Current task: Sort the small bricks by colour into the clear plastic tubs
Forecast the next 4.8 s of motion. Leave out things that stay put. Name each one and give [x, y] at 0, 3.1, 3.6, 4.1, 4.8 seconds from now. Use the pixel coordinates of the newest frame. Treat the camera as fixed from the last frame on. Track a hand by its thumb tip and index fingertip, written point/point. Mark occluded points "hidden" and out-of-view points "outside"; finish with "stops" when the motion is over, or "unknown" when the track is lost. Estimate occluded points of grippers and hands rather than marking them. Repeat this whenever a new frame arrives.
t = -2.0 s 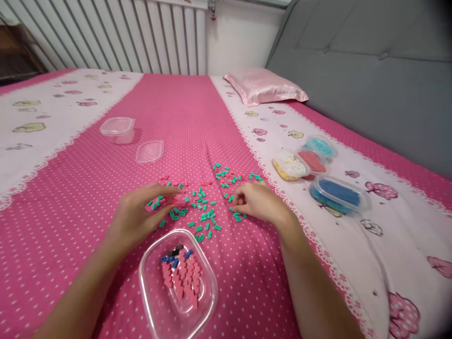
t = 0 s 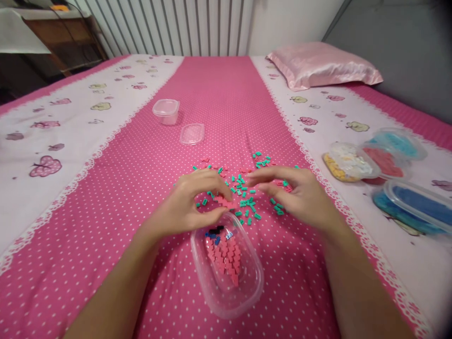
small pink brick: hidden hidden hidden [311, 197] [257, 196]
left hand: [228, 207]/[232, 206] [222, 215]/[226, 208] [220, 215]/[226, 209] [224, 215]/[230, 210] [234, 216]/[229, 200]
right hand: [255, 183]/[247, 180] [316, 198]/[315, 194] [310, 200]/[308, 200] [313, 203]/[310, 204] [259, 201]/[264, 197]

